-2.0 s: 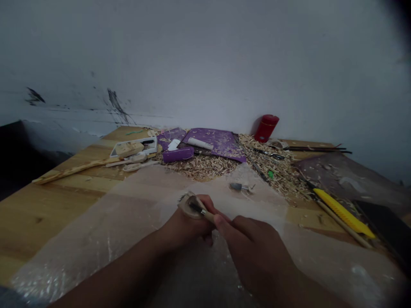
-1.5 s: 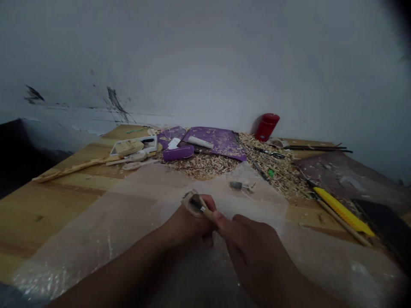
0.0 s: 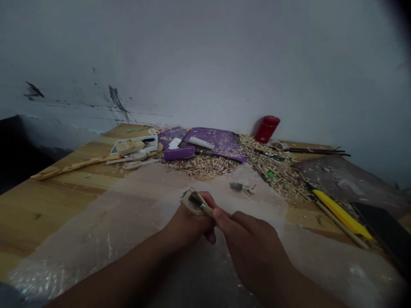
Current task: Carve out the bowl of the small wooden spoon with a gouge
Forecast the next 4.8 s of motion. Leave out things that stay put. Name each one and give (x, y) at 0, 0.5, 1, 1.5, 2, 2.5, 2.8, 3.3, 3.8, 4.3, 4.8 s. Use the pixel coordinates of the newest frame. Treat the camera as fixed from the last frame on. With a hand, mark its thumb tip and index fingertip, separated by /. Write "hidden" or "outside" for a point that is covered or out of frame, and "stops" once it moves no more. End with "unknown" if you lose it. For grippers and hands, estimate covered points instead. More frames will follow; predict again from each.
wooden-handled carving gouge: (211, 213) (220, 213) (217, 215) (214, 212) (213, 210) (214, 209) (211, 207) (218, 209) (217, 211) (214, 206) (213, 204)
right hand: (229, 227)/(214, 212) (241, 232)/(223, 213) (237, 236)/(220, 217) (230, 233)/(218, 212) (228, 230)/(217, 212) (229, 223)/(216, 211) (226, 224)/(214, 208) (238, 226)/(221, 208) (234, 229)/(221, 210) (231, 224)/(216, 207) (227, 221)/(215, 205)

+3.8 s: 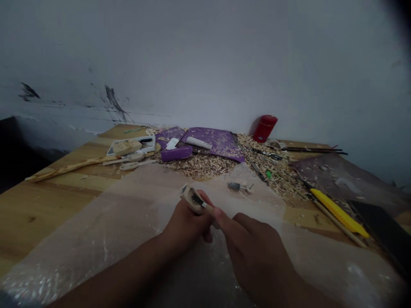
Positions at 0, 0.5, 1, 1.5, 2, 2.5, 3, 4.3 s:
small wooden spoon: (197, 206) (196, 205) (197, 204) (200, 203) (187, 177) (189, 173) (199, 170) (219, 215)
wooden-handled carving gouge: (213, 212) (209, 207) (209, 206) (217, 201) (225, 186) (234, 187) (249, 171) (244, 186)
left hand: (217, 211)/(210, 212) (217, 210)/(209, 210) (219, 211)/(211, 214) (214, 205)/(209, 204) (198, 183)/(194, 181) (194, 180)/(185, 183) (216, 176)/(213, 181) (226, 221)/(233, 208)
right hand: (230, 231)/(217, 211) (226, 225)/(212, 209) (223, 223)/(211, 207) (229, 212)/(217, 203) (236, 196)/(227, 185) (234, 193)/(233, 184) (245, 176)/(244, 171) (238, 200)/(233, 190)

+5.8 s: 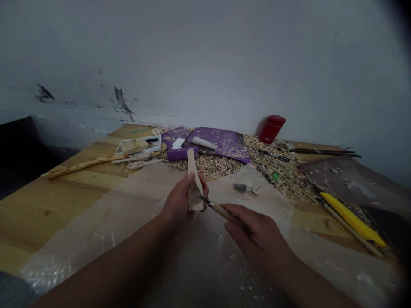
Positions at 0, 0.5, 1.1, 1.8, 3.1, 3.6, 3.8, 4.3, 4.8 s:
small wooden spoon: (194, 181) (201, 185) (202, 189) (208, 202) (207, 196) (201, 198) (205, 200) (201, 201) (198, 194)
wooden-handled carving gouge: (222, 211) (220, 214) (219, 216) (220, 222) (227, 199) (225, 211) (228, 211) (220, 211) (231, 203)
left hand: (196, 174)/(204, 185) (199, 174)/(213, 188) (202, 178)/(210, 198) (212, 188)/(213, 211) (222, 201)/(220, 193) (218, 210)/(209, 210) (217, 211)/(213, 207) (218, 210)/(212, 211) (215, 209)/(207, 211)
right hand: (229, 226)/(219, 211) (230, 226)/(220, 210) (237, 232)/(224, 219) (233, 230)/(228, 232) (235, 207)/(232, 207) (245, 230)/(223, 208) (247, 233)/(225, 207) (238, 236)/(221, 212) (246, 222)/(230, 202)

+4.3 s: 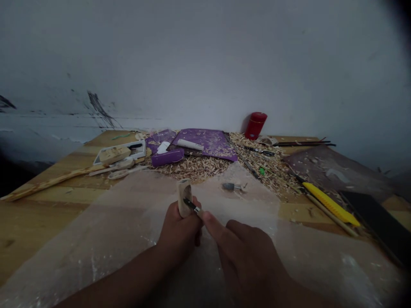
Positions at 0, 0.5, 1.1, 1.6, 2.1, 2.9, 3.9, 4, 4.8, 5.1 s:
small wooden spoon: (186, 208) (182, 201) (184, 205) (186, 199) (190, 205) (188, 201) (186, 197) (187, 199) (193, 202) (189, 202)
wooden-handled carving gouge: (204, 216) (215, 207) (214, 218) (213, 215) (213, 221) (211, 219) (215, 213) (215, 213) (216, 216) (211, 215)
left hand: (204, 215)/(198, 216) (201, 215)/(192, 217) (200, 214)/(193, 215) (203, 206)/(194, 208) (205, 211)/(193, 217) (198, 205)/(191, 212) (203, 209)/(196, 211) (203, 210)/(197, 212) (200, 212)/(198, 215) (203, 211)/(196, 213)
right hand: (223, 241)/(205, 217) (230, 225)/(214, 206) (235, 236)/(213, 217) (235, 237)/(213, 213) (237, 240)/(213, 221) (228, 236)/(208, 218) (234, 230)/(214, 210) (234, 230)/(213, 210) (235, 234)/(214, 214) (228, 234)/(210, 213)

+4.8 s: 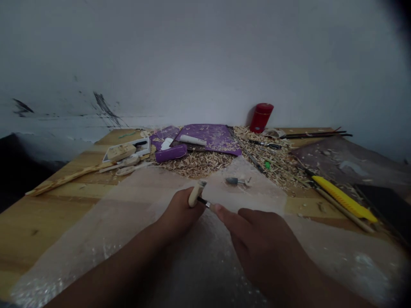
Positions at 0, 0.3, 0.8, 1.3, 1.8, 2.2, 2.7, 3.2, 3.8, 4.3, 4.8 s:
small wooden spoon: (195, 196) (191, 196) (187, 191) (190, 192) (196, 192) (194, 191) (192, 193) (194, 196) (198, 203) (192, 199) (194, 201)
wooden-handled carving gouge: (216, 210) (212, 209) (216, 200) (215, 205) (216, 208) (215, 206) (213, 204) (221, 207) (222, 215) (212, 212) (219, 214)
left hand: (202, 205)/(199, 209) (205, 204)/(198, 206) (207, 197)/(198, 204) (205, 198)/(198, 205) (199, 200)/(196, 204) (203, 201)/(201, 205) (210, 205)/(201, 204) (209, 213)/(200, 211) (210, 219)/(202, 216) (212, 216)/(203, 205) (209, 221)/(200, 216)
right hand: (236, 227)/(214, 207) (229, 227)/(211, 207) (229, 216)/(214, 196) (235, 224)/(215, 204) (235, 226)/(217, 206) (235, 225)/(215, 206) (230, 219)/(213, 203) (240, 219)/(219, 206) (240, 228)/(222, 225) (227, 224)/(209, 212) (239, 225)/(214, 213)

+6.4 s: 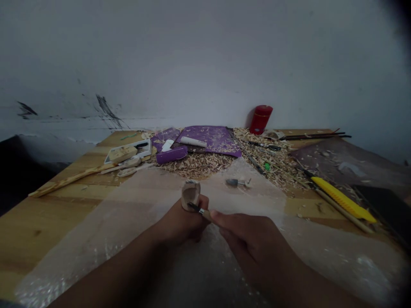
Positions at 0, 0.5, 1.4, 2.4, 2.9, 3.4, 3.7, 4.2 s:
small wooden spoon: (191, 200) (188, 203) (190, 204) (191, 201) (193, 202) (196, 208) (196, 207) (191, 198)
wooden-handled carving gouge: (210, 217) (210, 219) (212, 221) (211, 217) (216, 210) (220, 220) (218, 219) (210, 214)
left hand: (215, 218)/(199, 215) (212, 226)/(198, 214) (217, 225)/(200, 219) (220, 218)/(201, 215) (221, 218)/(208, 212) (215, 224)/(203, 221) (218, 225)/(204, 220) (220, 212)/(202, 213)
right hand: (227, 231)/(209, 218) (222, 226)/(205, 213) (231, 233)/(209, 219) (225, 228)/(207, 219) (230, 221)/(212, 207) (241, 229)/(220, 223) (235, 230)/(217, 224) (224, 229)/(208, 213)

